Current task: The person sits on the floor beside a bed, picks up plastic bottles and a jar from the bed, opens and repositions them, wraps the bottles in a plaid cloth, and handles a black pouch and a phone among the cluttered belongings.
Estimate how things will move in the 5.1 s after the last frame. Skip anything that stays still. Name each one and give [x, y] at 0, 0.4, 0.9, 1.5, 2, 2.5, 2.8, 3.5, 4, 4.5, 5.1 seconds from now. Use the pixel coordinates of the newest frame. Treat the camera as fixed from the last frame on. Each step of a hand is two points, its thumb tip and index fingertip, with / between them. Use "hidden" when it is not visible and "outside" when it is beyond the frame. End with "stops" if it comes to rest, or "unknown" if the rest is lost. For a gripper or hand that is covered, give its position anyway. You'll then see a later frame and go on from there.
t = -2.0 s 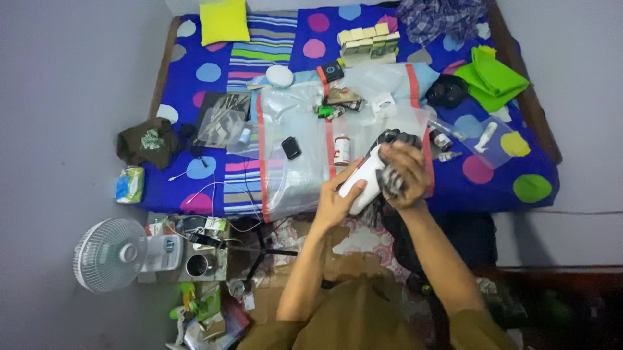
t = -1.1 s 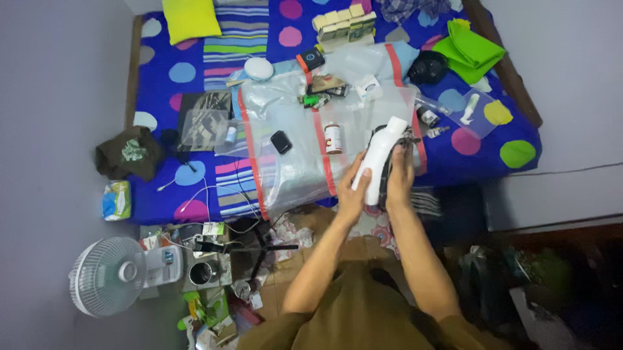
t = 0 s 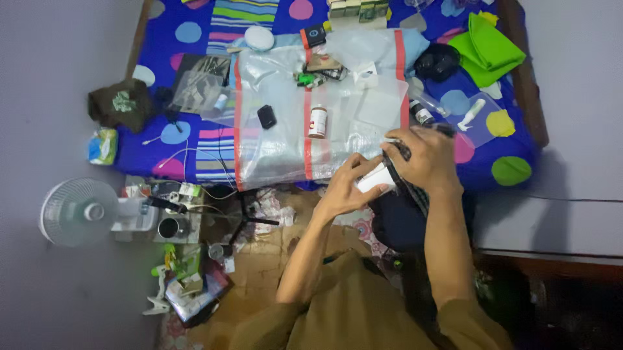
white plastic bottle: [383, 176] [391, 170] [345, 131] [253, 166] [160, 163] [157, 163] [166, 152] [134, 128] [124, 111] [112, 132] [168, 132]
black plaid cloth: [405, 170] [414, 158] [352, 192] [305, 182] [262, 183] [247, 213] [266, 152] [180, 132] [170, 104] [187, 142] [182, 152]
left hand: [387, 188]/[384, 156] [381, 180]/[377, 156] [329, 162]/[325, 147] [248, 163]/[222, 152] [137, 158]/[152, 145] [171, 160]/[149, 148] [182, 162]/[141, 137] [119, 141]/[117, 123] [100, 110]/[102, 105] [82, 136]/[98, 131] [167, 139]/[169, 132]
right hand: [388, 147]/[394, 138] [427, 140]/[408, 132] [337, 155]/[345, 138] [277, 159]/[260, 153] [202, 146]/[194, 158] [210, 156]/[199, 157] [233, 146]/[225, 140] [108, 132]/[111, 100] [103, 53]/[105, 56] [142, 111]/[148, 97] [175, 152]/[182, 127]

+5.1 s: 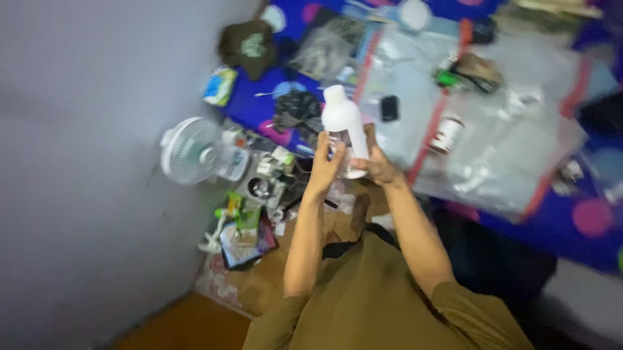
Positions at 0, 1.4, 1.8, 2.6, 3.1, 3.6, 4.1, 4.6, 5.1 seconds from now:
white plastic bottle: [345, 132] [462, 132] [455, 137] [454, 126] [454, 128] [475, 128] [565, 147] [577, 132] [496, 135]
left hand: [344, 142]/[338, 127] [403, 148]/[398, 141] [398, 145]/[394, 138] [365, 144]/[363, 135] [378, 140]/[376, 131] [400, 134]/[398, 126] [457, 135]/[455, 127] [468, 131]/[464, 122] [430, 144]/[425, 135]
right hand: [353, 163]/[358, 130] [421, 143]/[420, 147] [423, 149]/[447, 147] [427, 142]/[453, 142] [418, 153]/[448, 148] [435, 158]/[454, 150] [497, 172]/[518, 164] [499, 163]/[516, 158] [446, 163]/[462, 157]

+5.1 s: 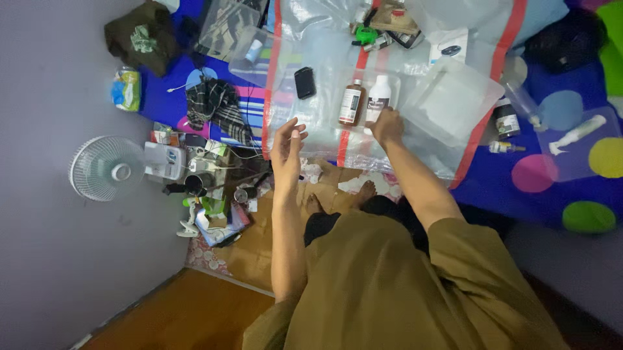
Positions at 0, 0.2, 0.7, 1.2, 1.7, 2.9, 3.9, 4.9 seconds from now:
white plastic bottle: [378, 101] [371, 103] [362, 105] [362, 109] [356, 105] [356, 105] [356, 105] [365, 104]
brown bottle with white label: [351, 103] [351, 103] [351, 103] [351, 103] [334, 105] [342, 122] [359, 123] [354, 118]
left hand: [296, 132]/[296, 119] [293, 137]/[293, 125] [257, 150]/[259, 138] [252, 153]/[255, 141] [246, 155]/[251, 143] [348, 138]/[336, 119] [329, 156]/[322, 135] [293, 168]/[286, 154]
right hand: [365, 125]/[383, 114] [368, 124]/[380, 118] [357, 125]/[383, 116] [378, 124]/[382, 118] [346, 114]/[360, 117] [346, 154]/[356, 125] [347, 147]/[368, 116] [365, 123]/[377, 99]

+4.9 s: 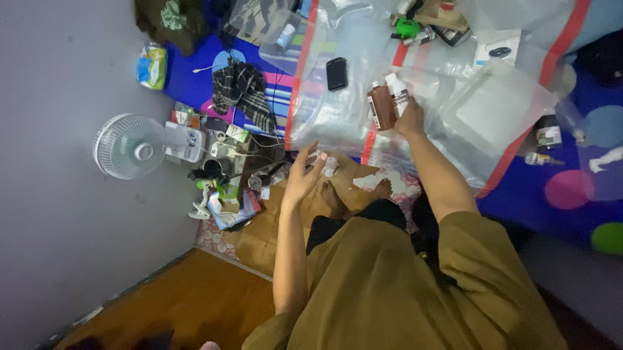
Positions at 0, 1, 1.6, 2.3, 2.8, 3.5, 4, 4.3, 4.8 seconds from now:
white plastic bottle: [399, 95] [425, 102] [417, 49] [428, 49] stops
brown bottle with white label: [381, 107] [381, 107] [381, 107] [386, 100] [378, 106] [390, 92] stops
left hand: [324, 157]/[316, 141] [355, 150]/[349, 133] [343, 149]/[335, 132] [303, 160]/[295, 145] [298, 161]/[296, 144] [379, 145]/[382, 124] [459, 126]/[455, 106] [419, 98]/[403, 95] [400, 94]/[391, 100]
right hand: [395, 115]/[411, 91] [437, 97]/[438, 103] [430, 73]/[437, 44] [369, 114]/[385, 106] [362, 124]/[376, 104] [462, 158]/[477, 146] [546, 167]/[564, 160] [570, 133]/[579, 125] [555, 61]/[567, 47]

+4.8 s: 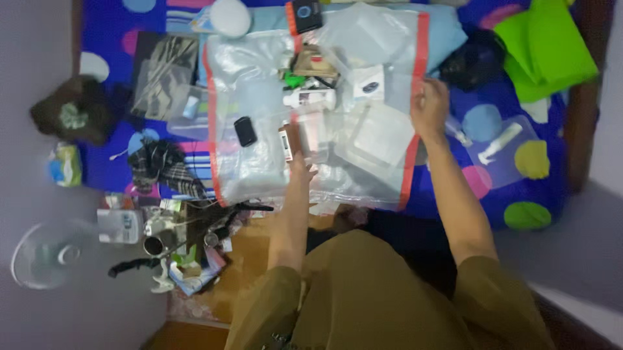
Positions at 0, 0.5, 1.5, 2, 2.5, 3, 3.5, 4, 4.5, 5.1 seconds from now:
black plaid cloth: [165, 167] [165, 167] [165, 167] [165, 167] [165, 167] [165, 167] [165, 167] [169, 146] [157, 162] [195, 315]
dark jar with white lid: [449, 136] [449, 136] [452, 126] [469, 139] [357, 155] [151, 241] [106, 244] [81, 253] [67, 248] [115, 275]
left hand: [300, 140]/[299, 143] [269, 158]/[271, 155] [291, 145]/[292, 138] [306, 150]/[311, 143] [321, 193]/[311, 167] [148, 240]/[157, 232] [85, 260]/[104, 235] [66, 271]/[73, 251] [50, 264]/[57, 242] [89, 293]/[111, 254]
right hand: [414, 92]/[418, 80] [327, 107]/[327, 94] [447, 137]/[465, 133] [460, 139]/[466, 136] [357, 181]/[358, 162] [234, 206]/[232, 193] [220, 175]/[218, 170] [156, 162]/[154, 160] [134, 156]/[133, 153] [144, 329]/[149, 321]

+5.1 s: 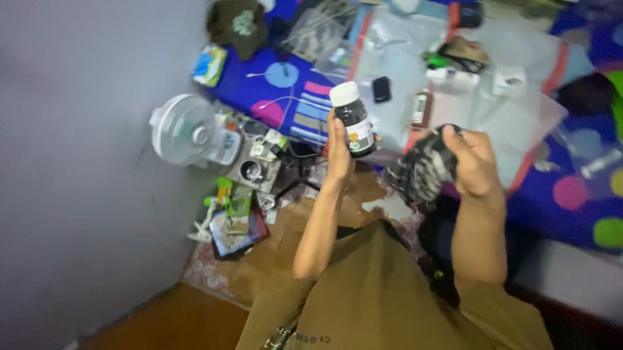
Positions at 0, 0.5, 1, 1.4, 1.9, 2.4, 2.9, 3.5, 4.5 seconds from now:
black plaid cloth: [424, 167] [468, 215] [545, 254] [551, 266] [593, 254] [517, 236] [490, 216] [501, 210] [486, 219]
dark jar with white lid: [353, 121] [479, 176] [578, 237] [586, 248] [568, 238] [536, 214] [479, 172] [549, 186] [526, 199]
left hand: [336, 123]/[347, 108] [470, 204]/[469, 156] [551, 241]/[550, 204] [590, 280]/[563, 220] [562, 265]/[561, 206] [517, 223]/[530, 178] [477, 196]/[480, 156] [538, 218]/[541, 179] [560, 215]/[512, 160]
right hand: [447, 128]/[421, 140] [493, 214]/[499, 189] [571, 262]/[597, 267] [622, 274]/[618, 248] [544, 265]/[589, 220] [556, 215]/[554, 191] [495, 260]/[476, 209] [540, 212]/[545, 181] [531, 215]/[515, 200]

